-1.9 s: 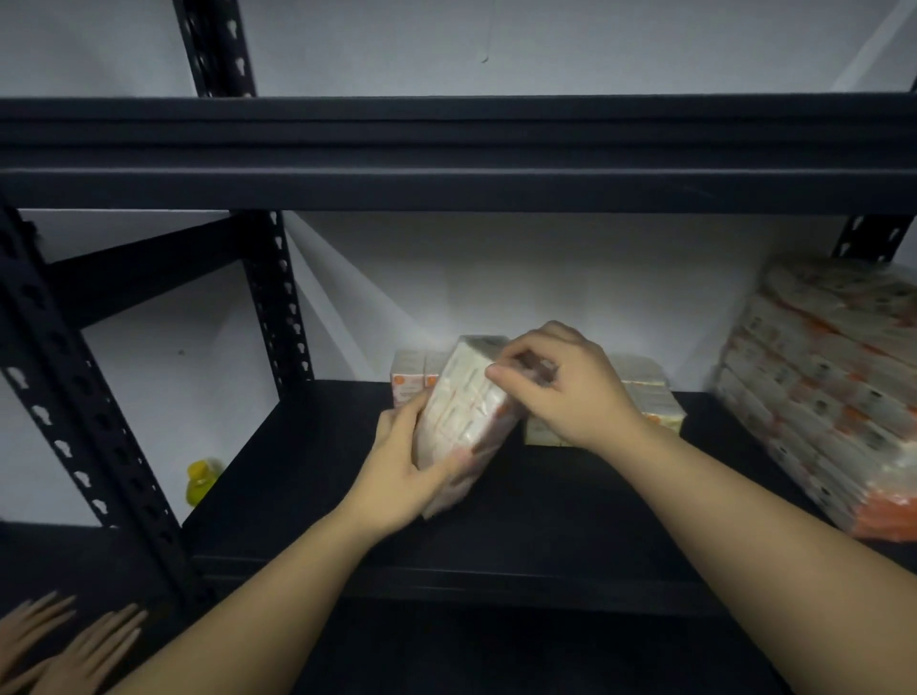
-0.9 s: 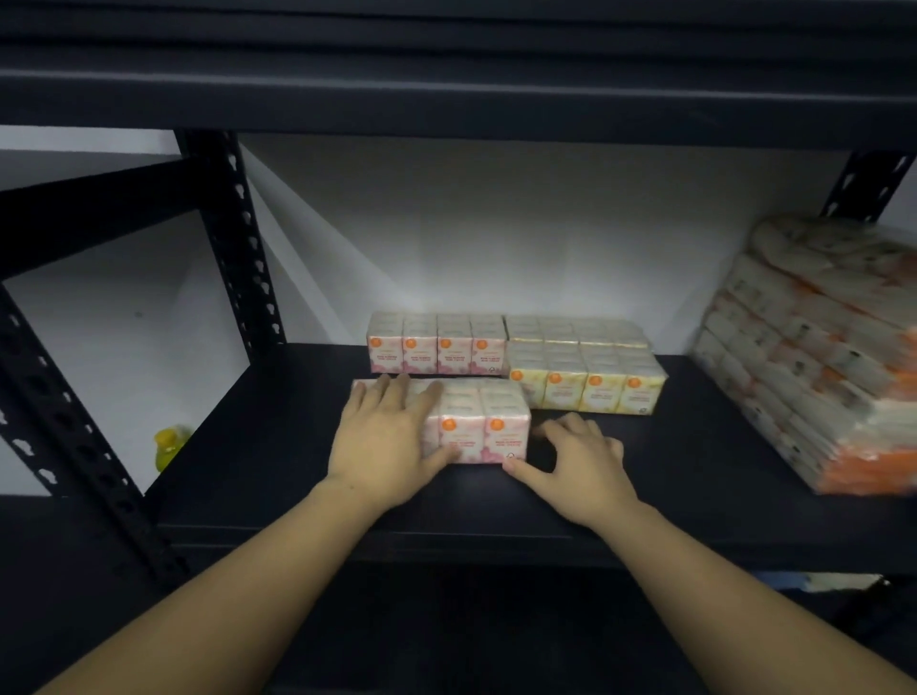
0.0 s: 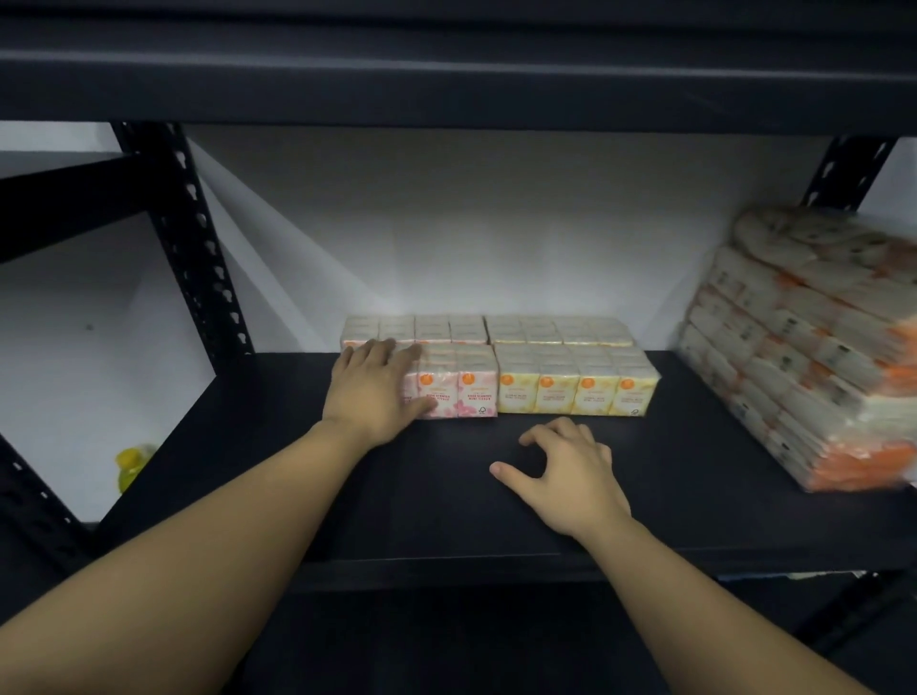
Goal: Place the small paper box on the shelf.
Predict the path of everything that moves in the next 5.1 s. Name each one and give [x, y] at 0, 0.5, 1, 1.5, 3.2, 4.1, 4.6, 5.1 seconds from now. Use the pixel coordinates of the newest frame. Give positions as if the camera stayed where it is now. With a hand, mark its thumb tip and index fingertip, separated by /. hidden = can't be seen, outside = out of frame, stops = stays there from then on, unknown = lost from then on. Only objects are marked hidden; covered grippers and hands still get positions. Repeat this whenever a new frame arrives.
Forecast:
yellow tissue multipack: [577, 380] [576, 377] [570, 367] [559, 370] hidden hidden hidden hidden
left hand: [434, 396]/[416, 340] [434, 401]/[414, 339] [447, 405]/[433, 350] [447, 404]/[429, 353] outside outside outside outside
right hand: [495, 459]/[518, 436] [515, 413]/[539, 365] [519, 399]/[537, 359] [517, 398]/[538, 354] outside unknown

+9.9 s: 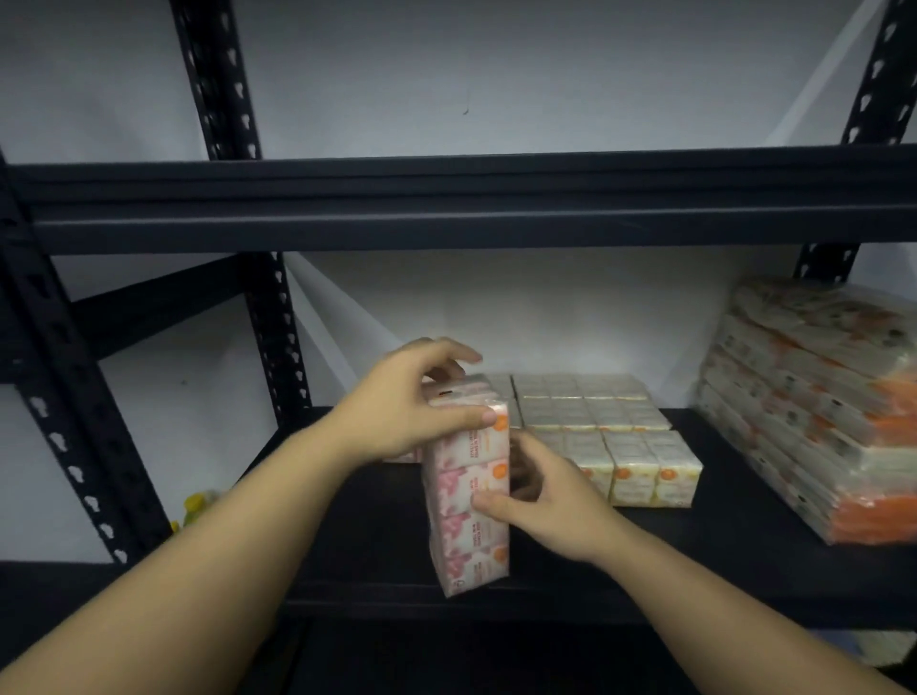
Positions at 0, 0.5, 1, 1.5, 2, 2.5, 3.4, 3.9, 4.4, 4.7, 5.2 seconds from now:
pink tissue multipack: [467, 484] [427, 498] [437, 517] [443, 471] [446, 462] [447, 466] [447, 455] stops
left hand: [494, 413]/[482, 354] [367, 475]/[359, 442] [447, 545]/[431, 451] [480, 491]/[463, 424] [484, 482]/[462, 432] [479, 488]/[457, 431] outside/[461, 635] outside outside outside outside
right hand: [473, 499]/[480, 434] [458, 530]/[465, 468] [483, 546]/[504, 445] [534, 520]/[553, 451] [543, 513]/[555, 445] [540, 515]/[553, 446] outside outside outside outside outside

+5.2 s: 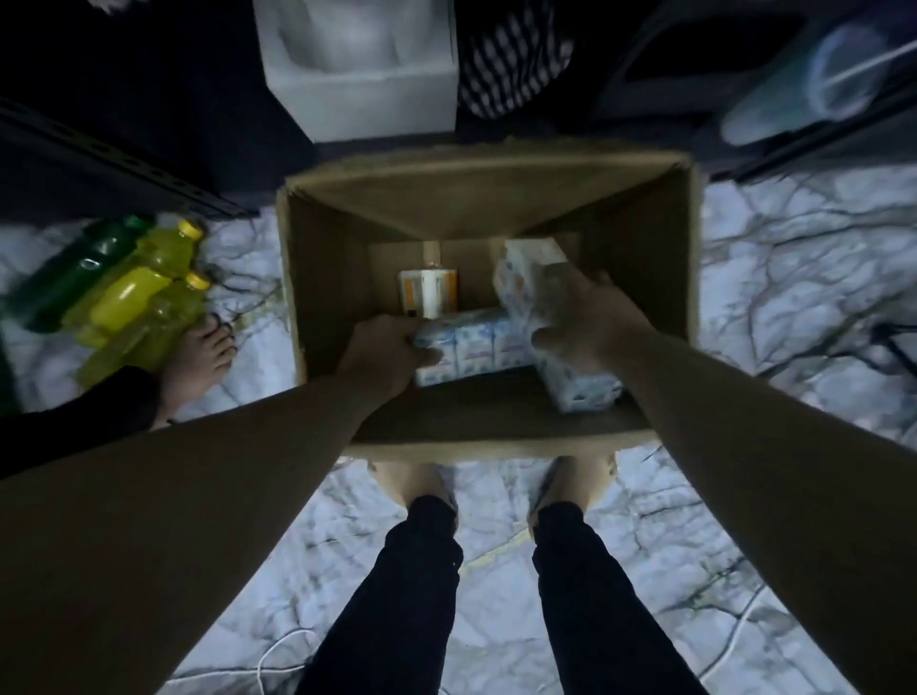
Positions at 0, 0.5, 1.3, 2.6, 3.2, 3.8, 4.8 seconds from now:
blue tissue multipack: [473, 347] [433, 470] hidden hidden hidden hidden hidden
blue tissue multipack: [556, 325] [898, 394] hidden hidden hidden hidden hidden
left hand: [442, 357]/[437, 329] [271, 550]/[278, 449] unknown
right hand: [538, 331]/[555, 268] [880, 480]/outside unknown

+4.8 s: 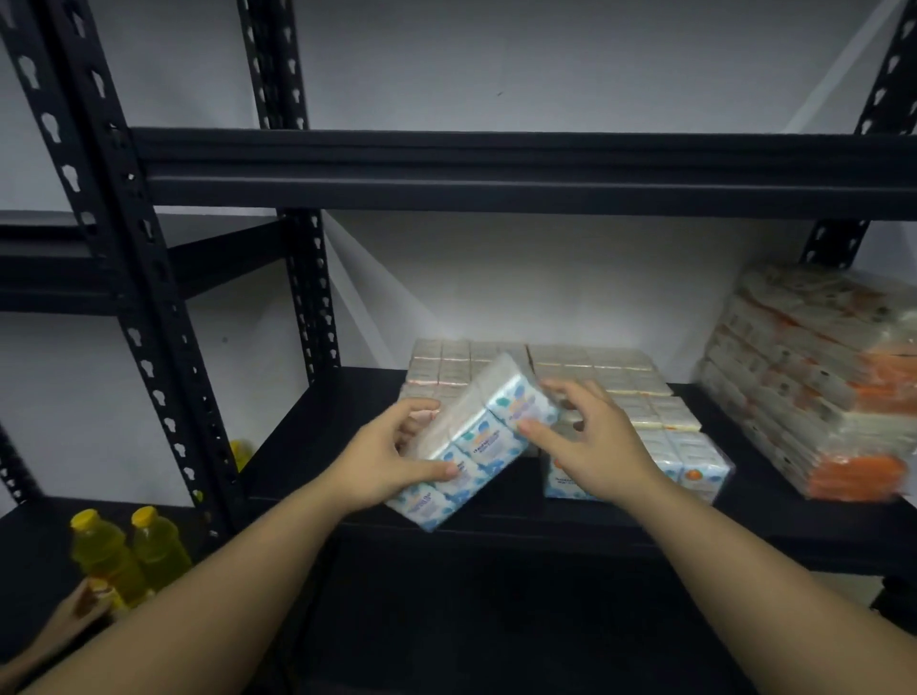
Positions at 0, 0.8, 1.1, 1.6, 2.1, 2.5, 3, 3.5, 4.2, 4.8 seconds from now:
blue tissue multipack: [470, 441] [424, 501] [433, 512] [451, 514] [449, 513] [449, 484] [429, 474] [457, 454] [467, 452] [466, 451]
left hand: [457, 480]/[443, 415] [448, 504]/[429, 438] [454, 469]/[458, 432] [433, 473]/[434, 442] [429, 490]/[433, 435] [412, 503]/[414, 422] [420, 475]/[412, 415] [466, 468]/[461, 409] [488, 464]/[476, 405] [506, 473]/[485, 398]
right hand: [523, 423]/[533, 384] [471, 498]/[491, 453] [456, 511]/[484, 458] [460, 511]/[483, 491] [440, 536]/[460, 498] [469, 482]/[463, 461] [483, 455]/[478, 433] [564, 456]/[571, 428] [578, 488]/[584, 410] [597, 492]/[601, 401]

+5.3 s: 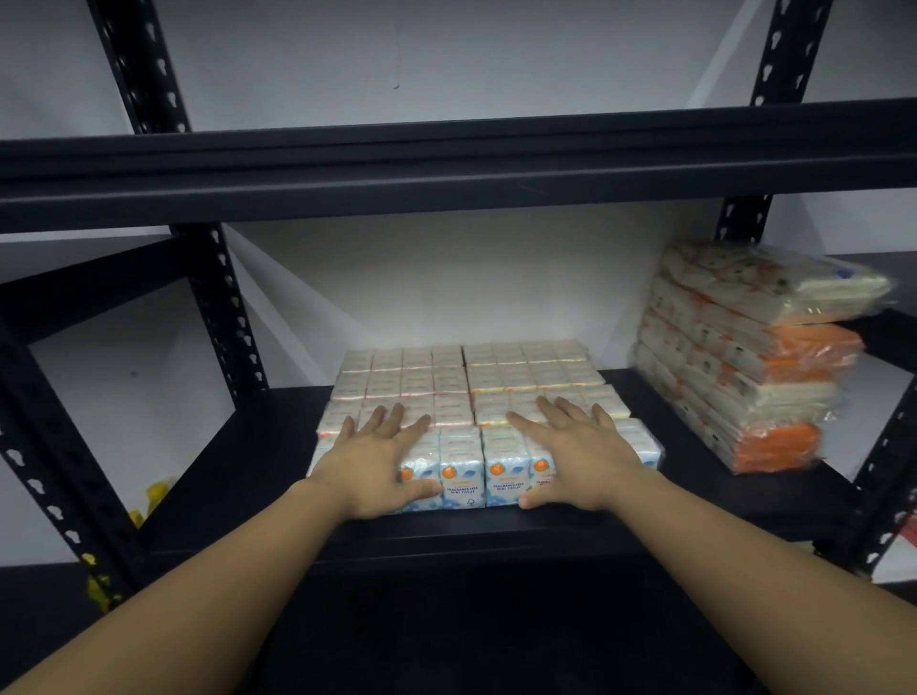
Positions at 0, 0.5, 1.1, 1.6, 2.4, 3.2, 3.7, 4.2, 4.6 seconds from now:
pink tissue multipack: [400, 383] [400, 383] [400, 383] [400, 383] [400, 383] [401, 380] [411, 380] [427, 379] [431, 380]
pink tissue multipack: [397, 411] [397, 411] [397, 411] [399, 411] [424, 412] [414, 409] stops
yellow tissue multipack: [550, 404] [550, 404] [550, 404] [550, 404] [570, 405] [554, 398] stops
blue tissue multipack: [397, 467] [394, 469] [392, 470] [396, 467] [421, 467] stops
blue tissue multipack: [573, 461] [566, 460] [568, 460] [565, 459] [592, 458] [584, 449] stops
yellow tissue multipack: [534, 374] [534, 374] [534, 374] [534, 374] [534, 374] [534, 374] [535, 375] [556, 373] [555, 374]
pink tissue multipack: [403, 358] [403, 358] [403, 358] [403, 358] [403, 358] [403, 356] [412, 357] [427, 355] [429, 355]
yellow tissue multipack: [526, 351] [526, 351] [526, 351] [526, 351] [526, 351] [526, 351] [526, 351] [543, 351] [545, 350]
left hand: [440, 484]/[426, 411] [434, 480]/[420, 407] [425, 484]/[399, 398] [381, 489]/[352, 416] [404, 492]/[378, 402] [391, 386]/[382, 368] [400, 389]/[384, 361] [419, 396]/[412, 366] [420, 384]/[382, 337]
right hand: [516, 498]/[510, 402] [512, 496]/[511, 398] [512, 491]/[519, 397] [484, 483]/[521, 399] [467, 487]/[507, 395] [437, 475]/[468, 400] stops

